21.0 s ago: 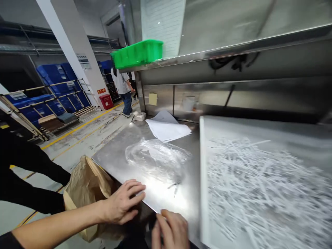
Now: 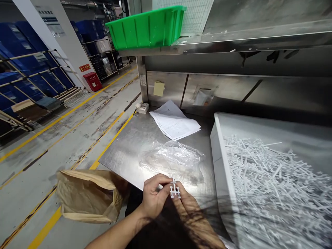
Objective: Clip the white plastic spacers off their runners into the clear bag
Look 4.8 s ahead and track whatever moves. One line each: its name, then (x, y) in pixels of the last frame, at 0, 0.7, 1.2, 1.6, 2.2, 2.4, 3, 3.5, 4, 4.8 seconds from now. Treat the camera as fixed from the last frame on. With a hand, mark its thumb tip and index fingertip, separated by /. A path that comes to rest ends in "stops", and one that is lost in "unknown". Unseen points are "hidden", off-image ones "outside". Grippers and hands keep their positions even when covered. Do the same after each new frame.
metal nail clipper: hidden (177, 185) (176, 179) (176, 178) (176, 178) (176, 178) (178, 177) (175, 181) (174, 181) (173, 183)
white plastic runner with spacers: (174, 189) (157, 172) (161, 165) (161, 164) (161, 167) (161, 167) (162, 177) (158, 177) (156, 176) (156, 175)
left hand: (172, 184)/(172, 182) (162, 173)/(163, 173) (165, 166)/(167, 168) (165, 164)/(168, 166) (165, 167)/(168, 167) (165, 167)/(168, 167) (164, 175)/(168, 173) (158, 177)/(165, 177) (159, 174)/(164, 175) (157, 175)/(163, 173)

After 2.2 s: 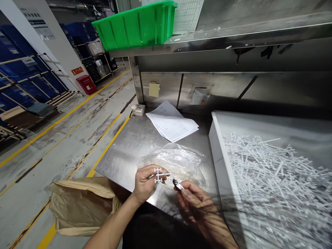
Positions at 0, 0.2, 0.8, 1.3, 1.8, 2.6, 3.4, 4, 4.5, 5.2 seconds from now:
metal nail clipper: (177, 185) (177, 185) (179, 184) (177, 188) (176, 189) (175, 192) (176, 191) (177, 180) (175, 172) (173, 171)
white plastic runner with spacers: (161, 175) (161, 175) (163, 185) (158, 186) (156, 185) (155, 184) (158, 183) (161, 172) stops
left hand: (165, 174)/(168, 174) (164, 175)/(168, 174) (165, 183)/(169, 181) (159, 186)/(165, 185) (159, 183)/(164, 183) (157, 184)/(164, 182) (157, 183)/(166, 183) (161, 171)/(166, 171) stops
right hand: (181, 187)/(178, 192) (181, 188)/(178, 192) (182, 189)/(179, 190) (181, 190)/(177, 191) (180, 192)/(176, 195) (179, 196)/(175, 196) (181, 193)/(179, 197) (180, 180)/(181, 188) (177, 175)/(177, 176) (175, 171)/(175, 176)

